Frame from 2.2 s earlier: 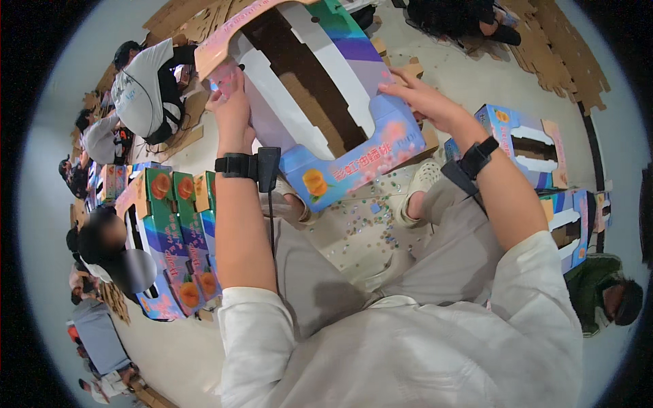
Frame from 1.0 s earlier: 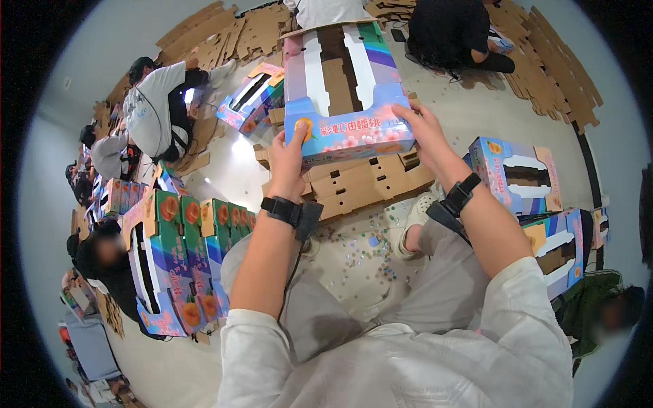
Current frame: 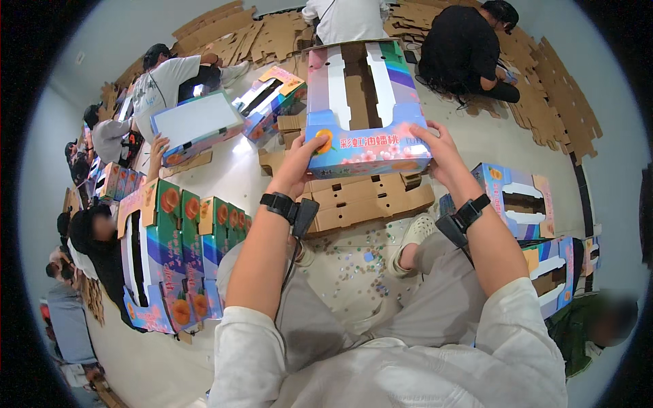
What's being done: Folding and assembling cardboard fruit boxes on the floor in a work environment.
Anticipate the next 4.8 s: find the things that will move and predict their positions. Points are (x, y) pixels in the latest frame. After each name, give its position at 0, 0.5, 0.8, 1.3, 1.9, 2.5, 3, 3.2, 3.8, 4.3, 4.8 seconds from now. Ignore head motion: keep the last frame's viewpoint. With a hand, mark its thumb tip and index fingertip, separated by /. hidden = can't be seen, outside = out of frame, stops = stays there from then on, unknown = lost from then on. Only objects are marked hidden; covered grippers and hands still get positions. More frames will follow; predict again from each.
colorful peach-print cardboard box: (363, 105) (356, 111) (364, 116) (362, 111) (367, 108) (395, 93) (432, 90) (409, 68) (362, 51) (356, 50) (367, 49)
left hand: (323, 135)/(317, 136) (311, 131)/(324, 139) (313, 148)/(321, 152) (309, 152)/(312, 148) (305, 148)/(303, 146) (358, 164)/(328, 150) (372, 163)/(327, 118) (369, 156)/(330, 114) (362, 154)/(319, 131) (357, 153)/(318, 125) (356, 151)/(319, 116)
right hand: (414, 127)/(420, 124) (402, 142)/(405, 123) (406, 128)/(413, 146) (406, 147)/(407, 137) (405, 154)/(403, 143) (387, 158)/(397, 150) (380, 146)/(407, 125) (387, 135)/(404, 118) (374, 133)/(415, 89) (369, 138)/(397, 95) (362, 142)/(375, 102)

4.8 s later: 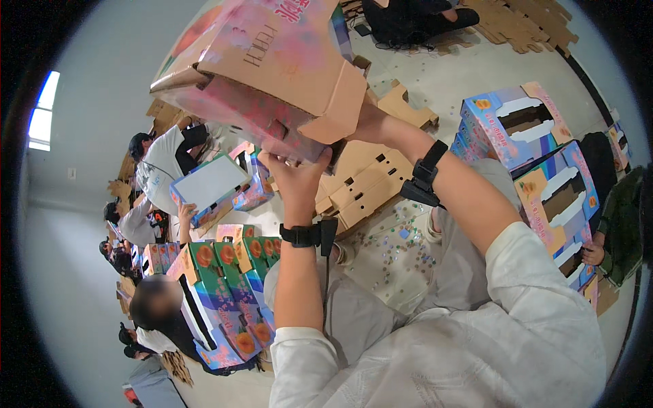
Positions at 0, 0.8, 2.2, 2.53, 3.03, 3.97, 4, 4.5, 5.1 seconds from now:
colorful peach-print cardboard box: (270, 71) (237, 99) (252, 138) (273, 163) (326, 159) (336, 160) stops
colorful peach-print cardboard box: (515, 124) (515, 124) (515, 124) (515, 124) (515, 124) (515, 124) (515, 124) (515, 124) (280, 76)
left hand: (325, 152)/(280, 139) (293, 144)/(259, 145) (227, 174)/(219, 176) (194, 212)/(187, 217) (209, 201)/(202, 198) (246, 166)/(243, 160) (246, 164)/(244, 158) (268, 151)/(264, 143) (266, 127)/(237, 119)
right hand: (335, 138)/(329, 97) (328, 166)/(314, 128) (361, 65)/(361, 54) (382, 147)/(362, 148) (412, 175)/(397, 174) (394, 135)/(385, 121) (394, 126)/(386, 111) (494, 145)/(509, 119) (399, 129)/(362, 114)

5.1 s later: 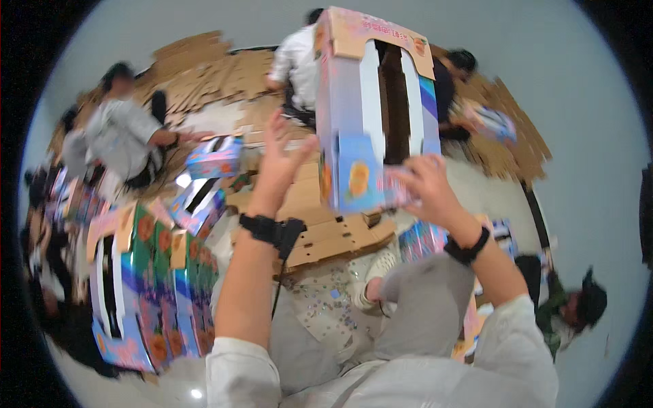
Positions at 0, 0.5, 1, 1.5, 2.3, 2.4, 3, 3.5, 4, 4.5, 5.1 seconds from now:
colorful peach-print cardboard box: (375, 112) (346, 160) (345, 172) (344, 180) (342, 205) (343, 206) (330, 203) (315, 148) (330, 121) (337, 112) (300, 101)
left hand: (311, 139)/(280, 114) (306, 182)/(265, 132) (304, 183)/(263, 144) (300, 175)/(277, 147) (283, 166)/(280, 170) (281, 163)/(280, 172) (268, 146)/(264, 160) (249, 141)/(223, 114) (296, 172)/(277, 168) (286, 172)/(271, 155) (251, 162)/(260, 157)
right hand: (403, 201)/(389, 177) (399, 156)/(402, 132) (393, 156)/(395, 136) (389, 152)/(388, 143) (377, 153)/(382, 163) (378, 153)/(383, 166) (372, 161)/(369, 162) (379, 170)/(367, 165) (401, 155)/(385, 156) (394, 152)/(386, 150) (363, 177)/(383, 150)

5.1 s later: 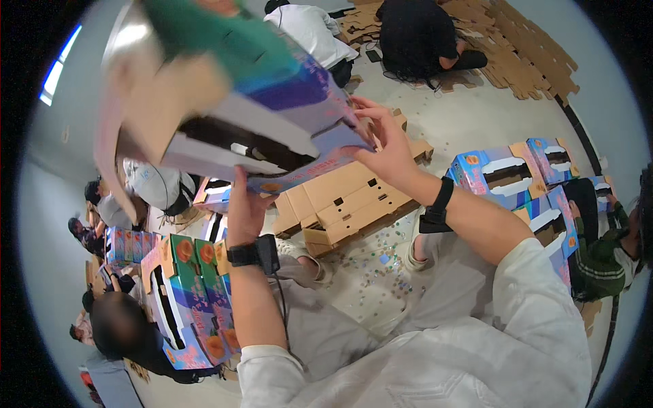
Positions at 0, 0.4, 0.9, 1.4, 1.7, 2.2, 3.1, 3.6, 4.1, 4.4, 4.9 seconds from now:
colorful peach-print cardboard box: (245, 107) (219, 119) (251, 106) (292, 108) (326, 154) (298, 153) (358, 134) (322, 114) (342, 171) (337, 171) (352, 172)
left hand: (241, 171)/(252, 161) (251, 176)/(254, 169) (262, 182)/(263, 177) (264, 183)/(260, 160) (292, 185)/(255, 161) (247, 190)/(228, 166) (222, 176)/(210, 173) (204, 170)/(196, 172) (194, 183)/(209, 180) (208, 176)/(222, 176) (218, 158)/(229, 157)
right hand: (347, 147)/(358, 112) (335, 141)/(362, 101) (350, 133)/(358, 107) (367, 133)/(366, 108) (349, 164)/(364, 114) (374, 129)/(370, 122) (429, 82)/(421, 83) (385, 64)/(380, 63) (379, 185)/(377, 182) (375, 192)/(372, 190) (381, 133)/(385, 129)

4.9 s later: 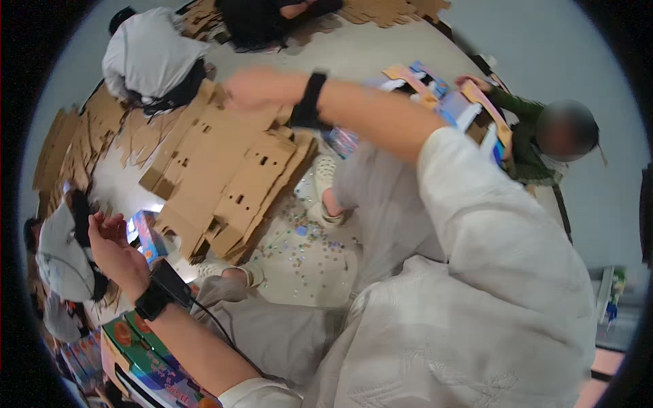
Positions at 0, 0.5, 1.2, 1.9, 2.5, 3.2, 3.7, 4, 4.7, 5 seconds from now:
colorful peach-print cardboard box: hidden (494, 205) (476, 205) (568, 188) (107, 216) (157, 175) (175, 193) (187, 202) (134, 217) (129, 224)
left hand: (92, 222)/(101, 215) (109, 204)/(118, 197) (120, 193)/(131, 187) (135, 134)/(142, 113) (110, 239)/(73, 232) (143, 202)/(101, 209) (139, 201)/(126, 207) (136, 203)/(140, 200) (79, 250)/(82, 256) (79, 248)/(84, 263)
right hand: (239, 107)/(243, 101) (447, 239)/(453, 226) (454, 238)/(467, 220) (501, 260)/(534, 230) (200, 107)/(169, 60) (221, 75)/(211, 87) (213, 88)/(205, 101) (196, 106)/(206, 96) (223, 145)/(211, 136) (203, 161)/(183, 129)

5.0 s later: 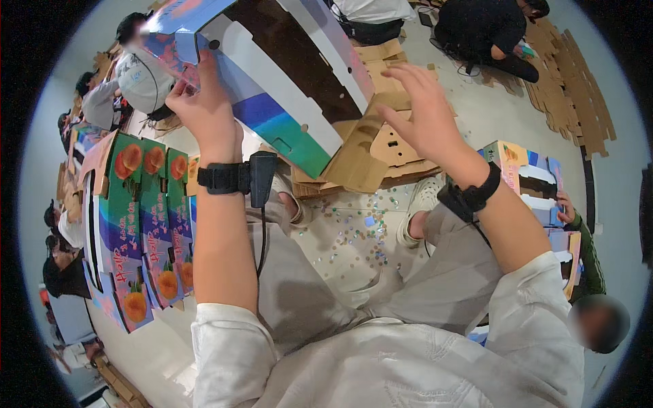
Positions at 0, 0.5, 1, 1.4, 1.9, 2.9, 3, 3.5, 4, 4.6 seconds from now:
colorful peach-print cardboard box: (281, 87) (328, 108) (409, 98) (375, 56) (347, 116) (355, 121) stops
left hand: (205, 56)/(190, 74) (238, 62)/(217, 79) (203, 80)/(192, 86) (203, 78)/(195, 83) (201, 85)/(196, 86) (217, 79)/(223, 73) (223, 79)/(230, 73) (254, 79)/(260, 69) (260, 81)/(270, 71) (308, 62)/(305, 59)
right hand: (386, 107)/(395, 69) (418, 82)/(415, 70) (470, 61)/(462, 58) (444, 41)/(438, 36) (370, 152)/(365, 151) (417, 165)/(420, 155) (430, 166)/(438, 164) (430, 160)/(421, 143) (424, 177)/(417, 160) (400, 155)/(399, 144)

